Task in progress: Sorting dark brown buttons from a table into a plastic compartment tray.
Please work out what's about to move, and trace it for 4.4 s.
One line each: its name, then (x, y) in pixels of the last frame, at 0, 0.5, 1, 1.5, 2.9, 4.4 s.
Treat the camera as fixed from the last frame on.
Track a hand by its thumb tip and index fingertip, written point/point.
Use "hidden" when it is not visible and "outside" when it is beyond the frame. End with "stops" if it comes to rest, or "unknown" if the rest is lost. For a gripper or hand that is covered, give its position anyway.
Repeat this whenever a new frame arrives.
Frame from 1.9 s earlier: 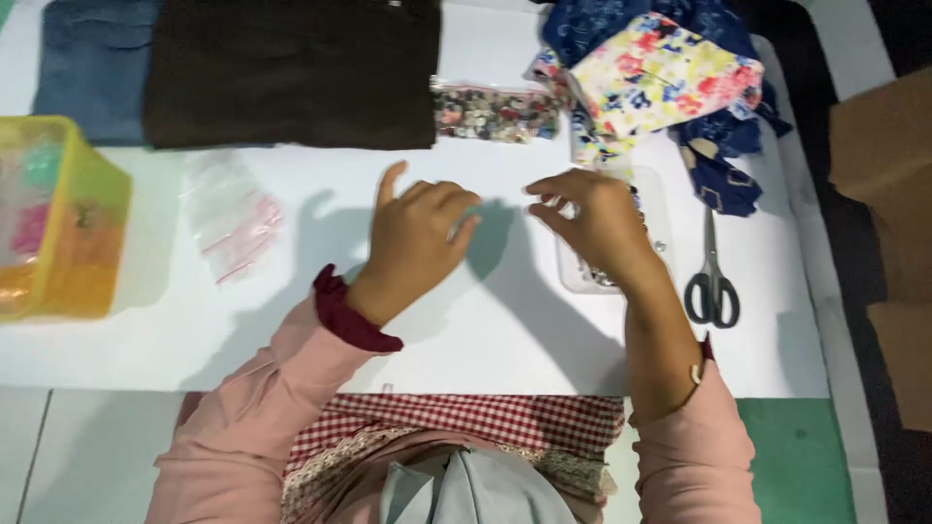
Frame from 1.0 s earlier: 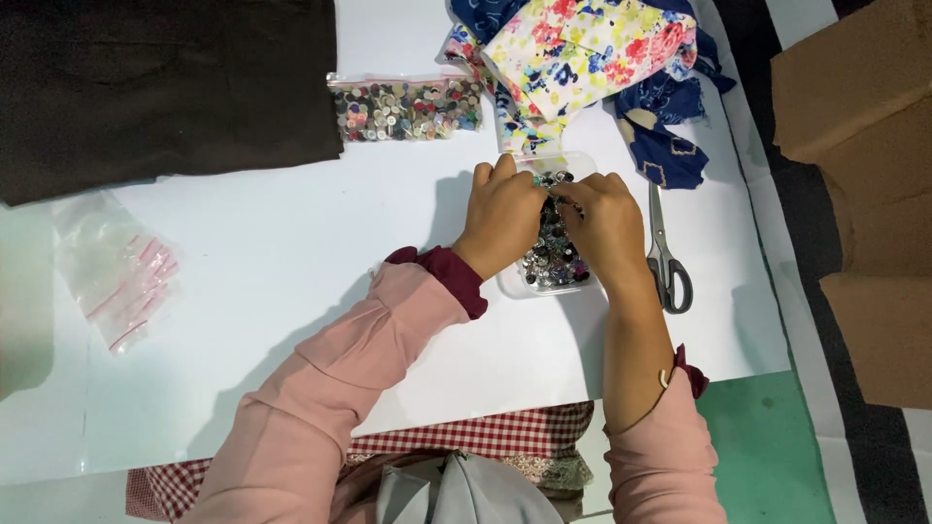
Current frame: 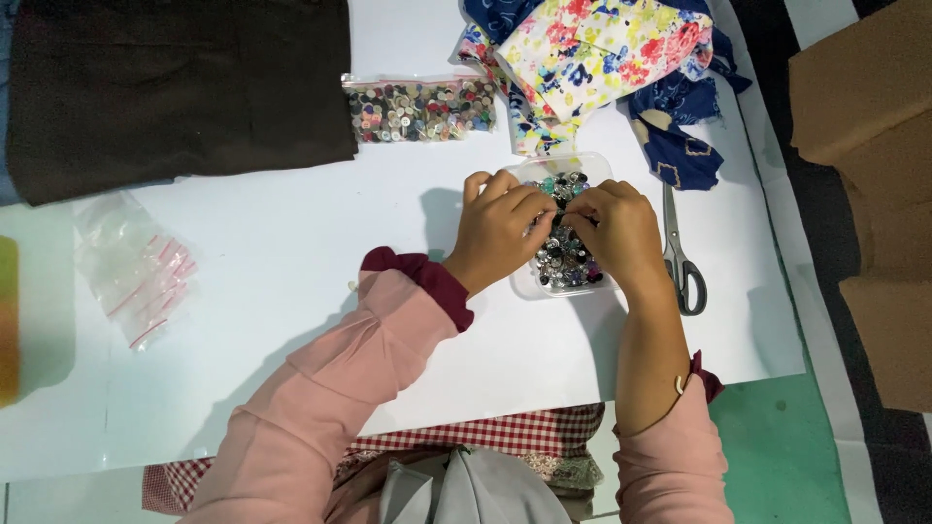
dark brown button: hidden (417, 220) (384, 217) hidden (387, 217) (387, 217)
dark brown button: hidden (443, 232) (394, 215) stops
left hand: (554, 210)/(553, 208) (411, 224)/(416, 218) (378, 217)/(386, 216) (379, 217)/(386, 204) (536, 242)/(540, 249) (406, 223)/(414, 219)
right hand: (571, 217)/(570, 211) (453, 234)/(446, 229) (409, 213)/(403, 208) (416, 213)/(409, 206) (581, 236)/(578, 232) (472, 227)/(469, 224)

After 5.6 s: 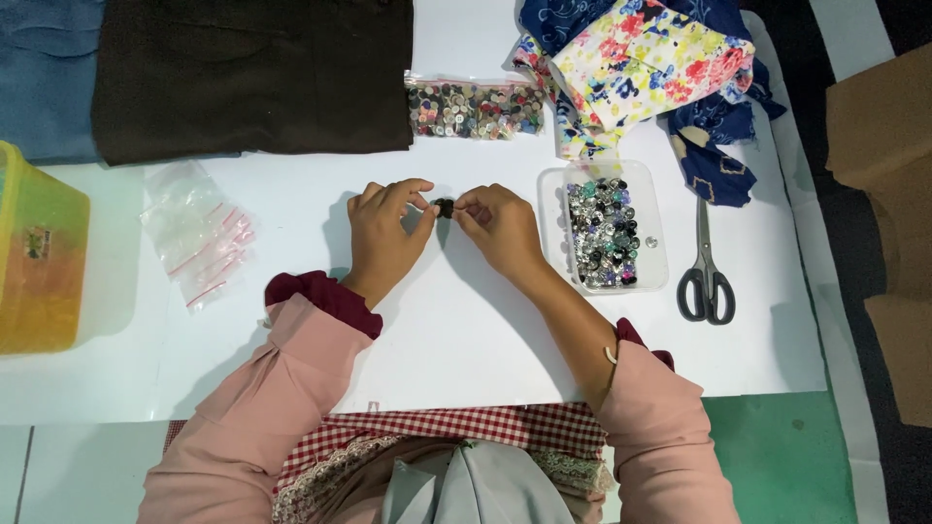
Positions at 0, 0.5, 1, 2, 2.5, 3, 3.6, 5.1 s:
dark brown button: hidden hidden hidden hidden hidden (525, 220) (435, 222) (434, 220)
dark brown button: hidden hidden hidden hidden hidden (568, 208) (447, 221) (447, 220)
left hand: (431, 208)/(429, 190) (535, 242)/(542, 235) (573, 214)/(572, 222) (583, 218)/(578, 226) (584, 215)/(580, 215) (519, 217)/(515, 219) (426, 224)/(423, 227) (578, 251)/(582, 248)
right hand: (460, 215)/(460, 208) (595, 206)/(591, 198) (607, 221)/(601, 211) (610, 227)/(602, 222) (606, 226)/(602, 218) (572, 212)/(576, 206) (456, 224)/(456, 218) (632, 243)/(621, 229)

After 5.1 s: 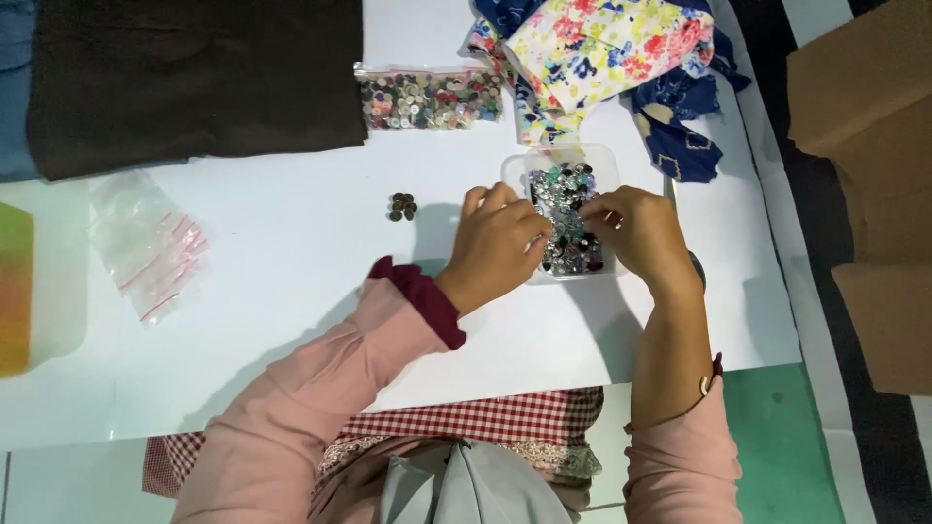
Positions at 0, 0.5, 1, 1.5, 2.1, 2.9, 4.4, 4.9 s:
left hand: (541, 238)/(544, 235) (551, 241)/(554, 233) (556, 210)/(566, 205) (553, 228)/(557, 225) (553, 238)/(555, 230) (553, 219)/(551, 223) (579, 211)/(581, 194) (574, 199)/(568, 197)
right hand: (595, 226)/(584, 213) (579, 242)/(578, 226) (591, 213)/(583, 207) (593, 211)/(589, 205) (600, 210)/(597, 197) (588, 213)/(585, 211) (587, 196)/(585, 196) (607, 203)/(603, 200)

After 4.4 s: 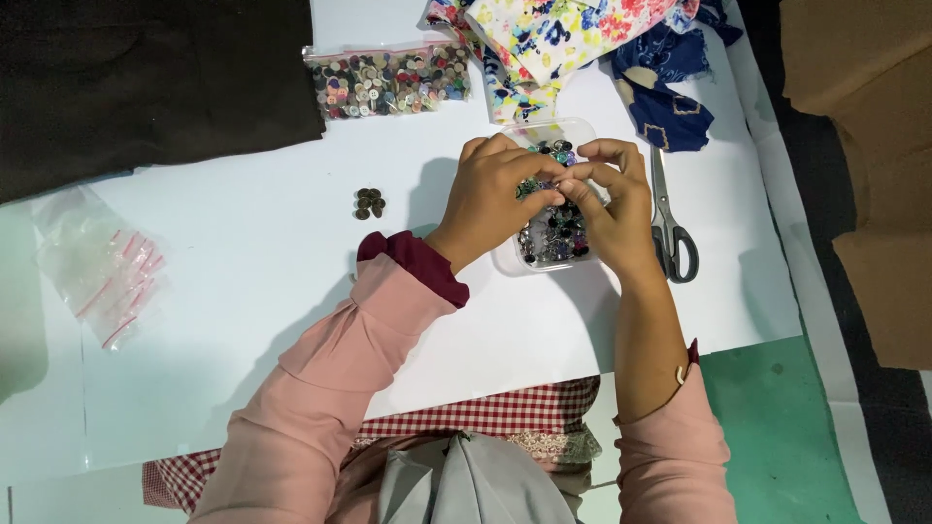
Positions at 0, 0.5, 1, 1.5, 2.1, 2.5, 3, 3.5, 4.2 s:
left hand: (556, 196)/(556, 178) (550, 183)/(542, 182) (530, 155)/(526, 152) (528, 154)/(523, 154) (532, 160)/(528, 159) (533, 166)/(540, 160) (533, 167)/(539, 160) (539, 178)/(545, 173) (379, 215)/(381, 211)
right hand: (564, 178)/(561, 179) (586, 184)/(581, 181) (560, 204)/(554, 203) (526, 178)/(520, 161) (556, 180)/(549, 175) (563, 169)/(550, 153) (547, 189)/(541, 183) (547, 198)/(546, 190) (453, 194)/(445, 180)

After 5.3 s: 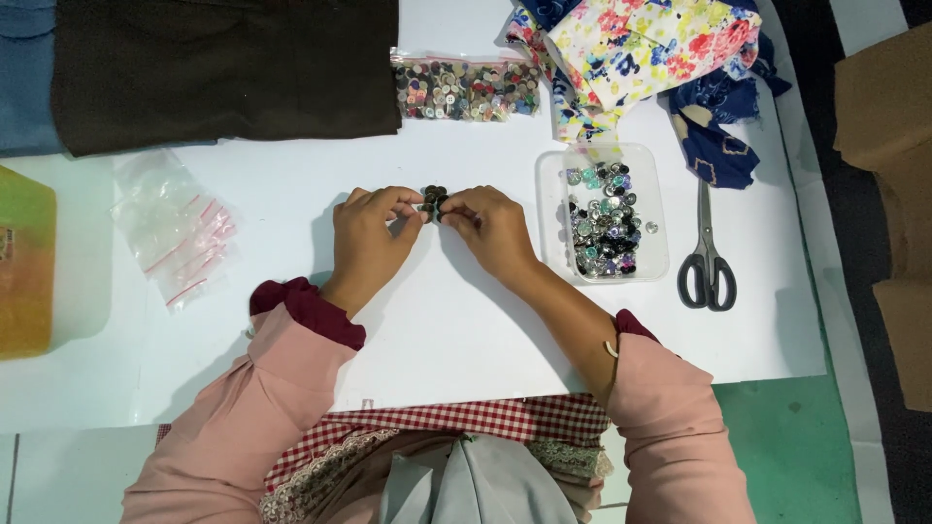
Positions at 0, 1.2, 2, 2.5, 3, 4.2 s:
left hand: (418, 215)/(419, 204) (580, 232)/(585, 229) (590, 198)/(600, 193) (585, 201)/(600, 198) (587, 213)/(597, 201) (607, 189)/(614, 184)
right hand: (449, 217)/(447, 210) (612, 244)/(605, 202) (628, 196)/(629, 179) (648, 218)/(647, 211) (642, 211)/(638, 209) (607, 226)/(604, 212)

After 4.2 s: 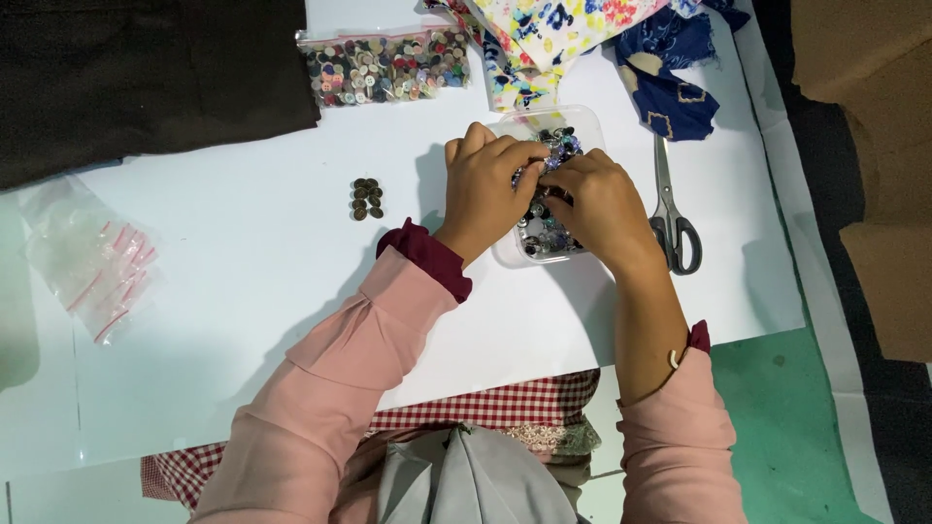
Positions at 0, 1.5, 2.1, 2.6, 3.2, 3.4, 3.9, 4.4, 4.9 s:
dark brown button: hidden (422, 201) (356, 226) stops
dark brown button: hidden (488, 187) (374, 222) stops
left hand: (540, 161)/(547, 154) (422, 208)/(426, 200) (345, 234)/(347, 220) (331, 212)/(325, 200) (509, 226)/(514, 216) (524, 195)/(539, 189) (541, 188)/(546, 172) (538, 176)/(536, 171) (528, 167)/(527, 165)
right hand: (551, 199)/(546, 185) (493, 189)/(488, 172) (388, 222)/(377, 216) (407, 199)/(395, 192) (537, 197)/(531, 184) (542, 202)/(541, 194) (556, 181)/(551, 176) (526, 251)/(531, 233) (538, 226)/(532, 207)

